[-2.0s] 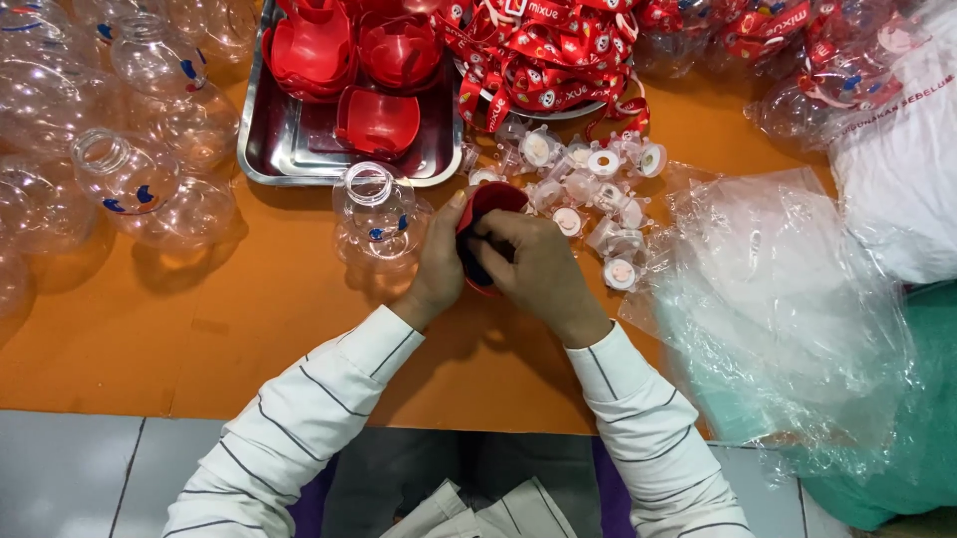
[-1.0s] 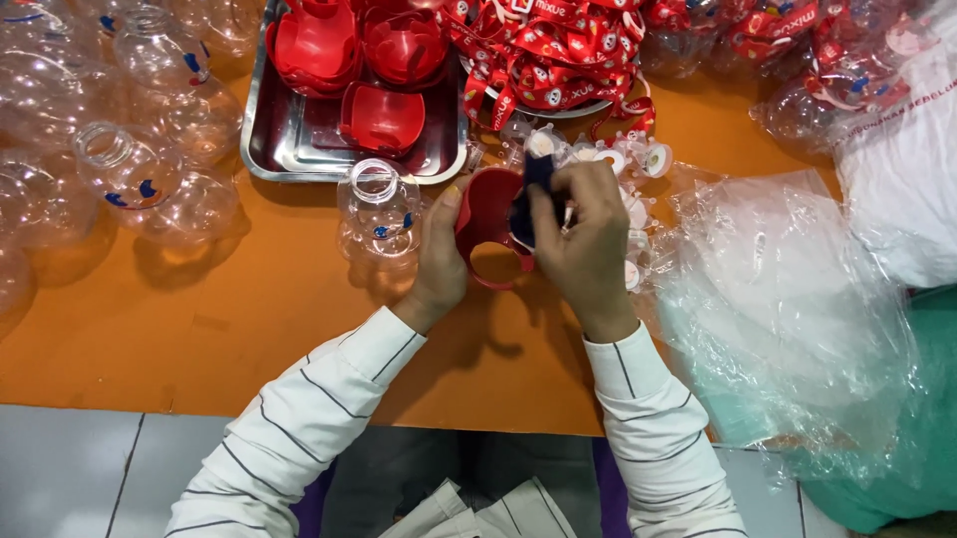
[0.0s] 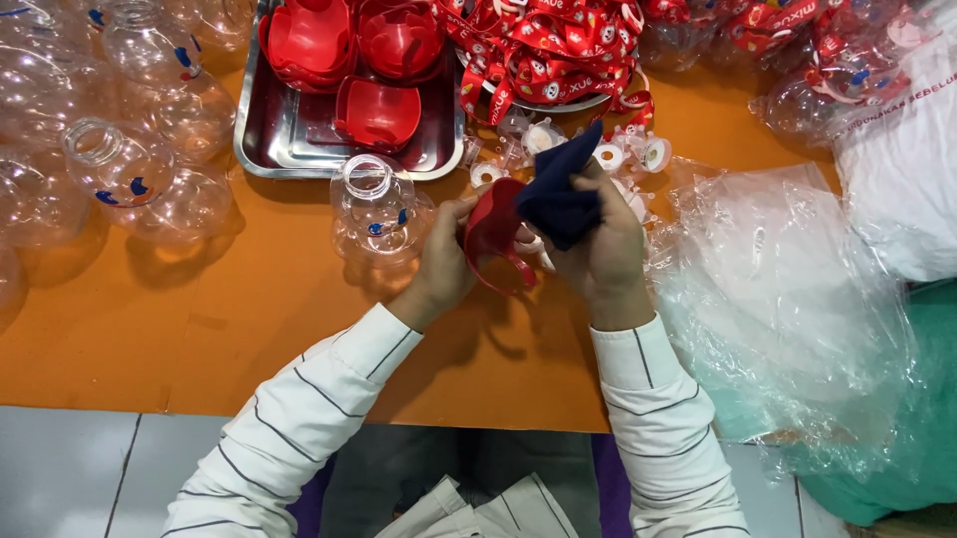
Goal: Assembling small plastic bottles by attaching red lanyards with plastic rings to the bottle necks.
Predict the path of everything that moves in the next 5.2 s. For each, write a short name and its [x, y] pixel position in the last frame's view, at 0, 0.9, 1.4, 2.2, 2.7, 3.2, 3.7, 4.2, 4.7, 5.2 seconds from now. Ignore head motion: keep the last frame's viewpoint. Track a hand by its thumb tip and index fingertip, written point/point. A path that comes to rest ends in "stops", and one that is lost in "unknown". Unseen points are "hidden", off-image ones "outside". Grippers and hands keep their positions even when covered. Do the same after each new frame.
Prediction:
red curved plastic shell: [495, 230] [518, 215] [501, 207] hidden hidden hidden [504, 212] [518, 157] [519, 153] [520, 149]
navy blue cloth: [562, 188] [632, 158] [563, 162] [487, 191] [487, 178] [492, 178] [518, 166] [484, 196] [509, 177] [504, 181]
left hand: [478, 195]/[516, 188] [490, 175]/[510, 198] [450, 173]/[490, 177] [447, 208]/[504, 190] [464, 223]/[503, 211] [467, 213]/[514, 204] [450, 226]/[526, 169] [427, 173]/[488, 161] [497, 170]/[515, 164] [482, 138]/[504, 143]
right hand: [570, 175]/[561, 159] [677, 156]/[647, 125] [579, 198]/[602, 162] [466, 250]/[487, 160] [478, 251]/[494, 158] [474, 242]/[495, 154] [523, 227]/[523, 148] [457, 275]/[486, 176] [499, 220]/[517, 161] [501, 228]/[509, 171]

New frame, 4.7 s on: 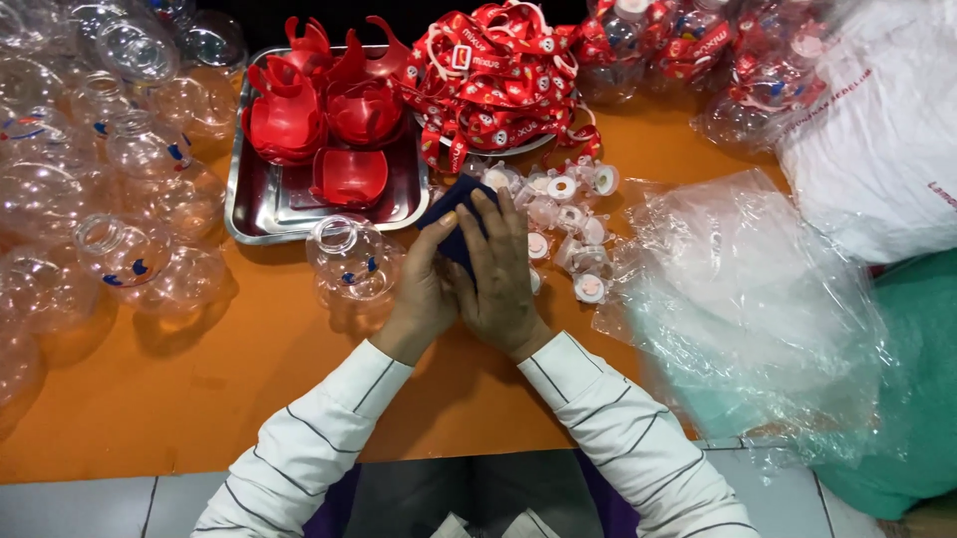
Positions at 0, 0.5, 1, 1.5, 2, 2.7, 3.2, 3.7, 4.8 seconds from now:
red curved plastic shell: [465, 196] [467, 192] [469, 204] [470, 240] [481, 244] [450, 237] hidden hidden [484, 226]
navy blue cloth: [456, 218] [453, 223] [511, 196] [500, 199] [511, 193] [465, 202] [470, 204] [468, 203] [525, 196]
left hand: [447, 214]/[466, 206] [431, 187]/[452, 189] [429, 186]/[457, 174] [438, 220]/[451, 212] [445, 222]/[457, 220] [428, 208]/[454, 191] [413, 244]/[451, 224] [397, 230]/[456, 199] [452, 211]/[469, 208]
right hand: [452, 257]/[460, 204] [459, 264]/[457, 214] [513, 237]/[526, 183] [518, 228]/[501, 181] [529, 225]/[516, 177] [441, 263]/[457, 197] [441, 279]/[451, 203] [440, 281]/[450, 202] [526, 237]/[537, 185]

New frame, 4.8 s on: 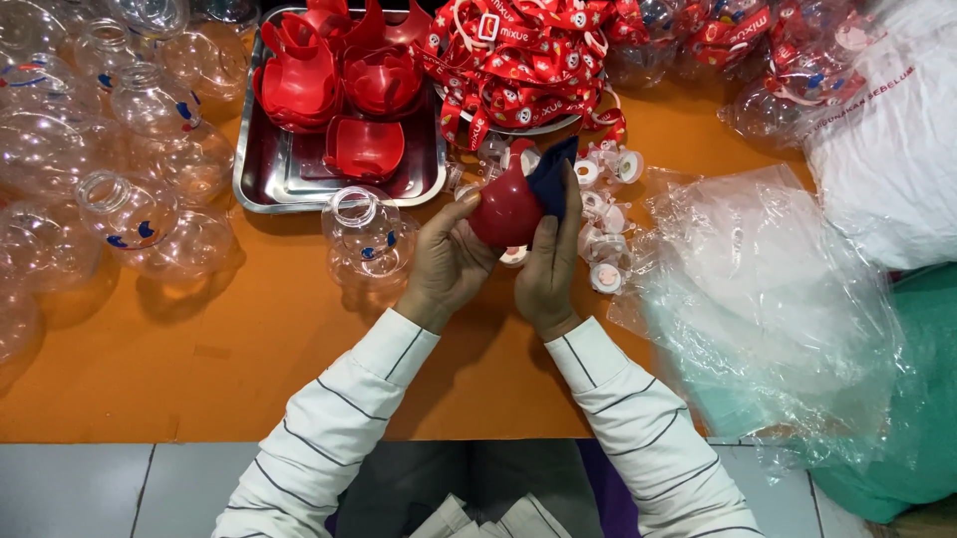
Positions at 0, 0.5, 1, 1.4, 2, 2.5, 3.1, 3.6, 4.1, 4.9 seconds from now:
red curved plastic shell: [507, 208] [514, 222] [510, 216] [506, 216] [517, 227] [461, 277] [469, 286] [453, 299] [437, 305] [415, 303]
navy blue cloth: [552, 178] [555, 191] [573, 166] [526, 193] [557, 195] [431, 252] [434, 267] stops
clear snowman-face plastic bottle: [369, 239] [369, 239] [369, 239] [369, 239] [369, 239] [369, 239] [369, 239] [370, 241] [373, 241] [392, 242]
left hand: [474, 190]/[492, 188] [476, 199]/[489, 188] [488, 194]/[486, 202] [503, 203]/[490, 214] [529, 253]/[503, 257] [457, 311]/[453, 308] [360, 288]/[291, 231] [410, 243]/[339, 181] [413, 266]/[341, 187] [412, 292]/[360, 215]
right hand: [550, 221]/[566, 168] [583, 201]/[561, 171] [579, 192]/[568, 171] [545, 207]/[524, 213] [569, 192]/[555, 186] [444, 269]/[449, 226] [506, 230]/[482, 241] [491, 240]/[470, 259] [465, 251]/[453, 272] [439, 255]/[428, 274]

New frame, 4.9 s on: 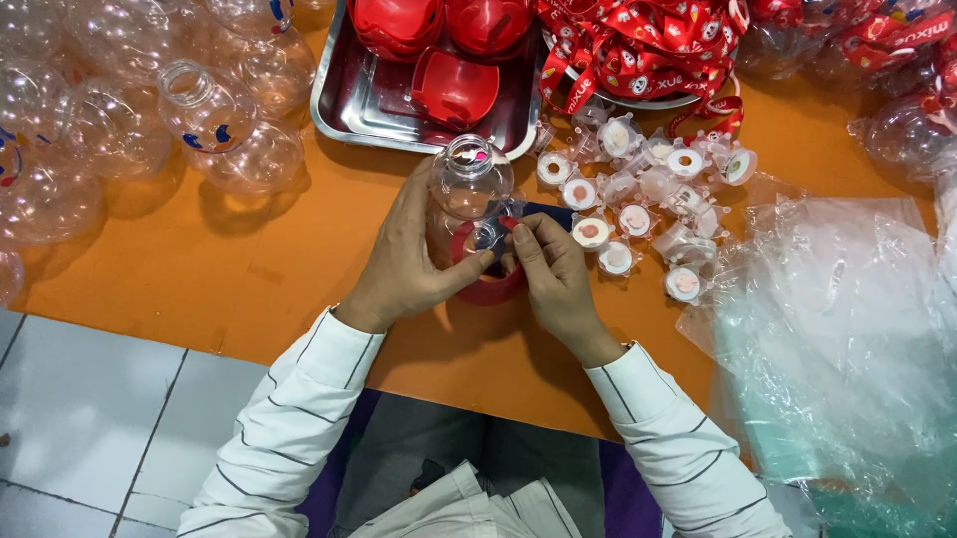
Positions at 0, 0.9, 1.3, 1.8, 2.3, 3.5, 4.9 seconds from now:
red curved plastic shell: [486, 272] [508, 285] [508, 286] [508, 274] [487, 234] [485, 222] [484, 222]
clear snowman-face plastic bottle: [473, 202] [491, 224] [499, 232] [505, 246] [449, 199] [484, 203] [481, 201]
left hand: [490, 261]/[452, 167] [495, 249]/[490, 188] [520, 309]/[484, 196] [535, 295]/[491, 213] [444, 234]/[443, 162] [499, 266]/[458, 175] [483, 264]/[451, 169]
right hand: [523, 227]/[505, 244] [536, 218]/[524, 236] [549, 216]/[532, 234] [576, 211]/[557, 220] [448, 290]/[516, 186] [502, 256]/[523, 181] [490, 261]/[528, 176]

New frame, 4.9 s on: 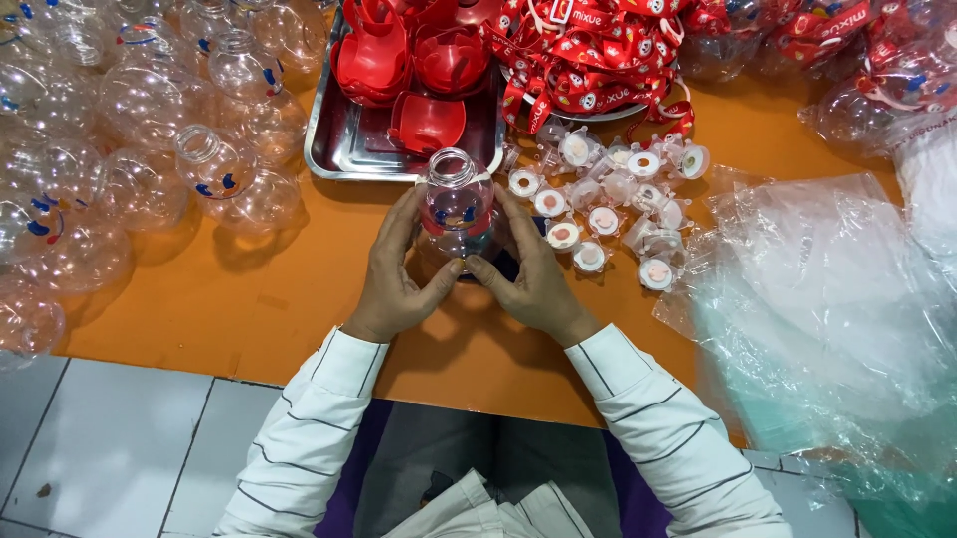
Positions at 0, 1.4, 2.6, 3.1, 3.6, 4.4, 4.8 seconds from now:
red curved plastic shell: [458, 227] [451, 223] [442, 232] [437, 234] [435, 228] stops
navy blue cloth: [495, 263] [495, 263] [495, 268] [492, 261] [499, 272] [491, 216] [479, 205]
clear snowman-face plastic bottle: [458, 212] [451, 211] [442, 221] stops
left hand: [460, 265]/[424, 184] [468, 271]/[422, 186] [466, 285]/[407, 191] [464, 284]/[410, 198] [462, 280]/[403, 191] [458, 275]/[414, 179] [456, 274]/[420, 180]
right hand: [465, 260]/[492, 183] [465, 257]/[498, 200] [484, 274]/[508, 246] [472, 285]/[475, 270] [538, 262]/[530, 255] [479, 252]/[484, 209] [470, 249]/[484, 197]

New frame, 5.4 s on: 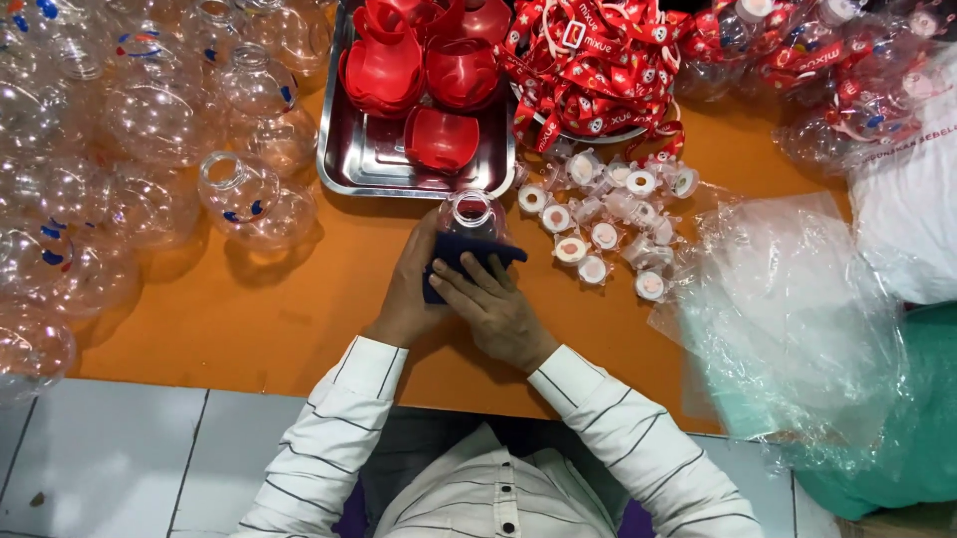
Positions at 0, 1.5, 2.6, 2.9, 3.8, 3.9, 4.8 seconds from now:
navy blue cloth: [470, 262] [545, 296] [580, 326] stops
clear snowman-face plastic bottle: [471, 232] [472, 235] [509, 238] stops
red lanyard with plastic ring: hidden hidden hidden [583, 26] [689, 221] [700, 254] [620, 320]
left hand: [474, 288]/[450, 208] [484, 273]/[441, 201] [469, 194]/[473, 157] [527, 80]/[530, 112] [667, 185]/[717, 106] [681, 213]/[721, 163] [582, 335]/[583, 298]
right hand: [467, 297]/[432, 277] [574, 288]/[569, 257] [578, 178]/[579, 164] [546, 65]/[560, 52] [756, 164]/[752, 149] [754, 182]/[757, 174] [697, 294]/[700, 294]

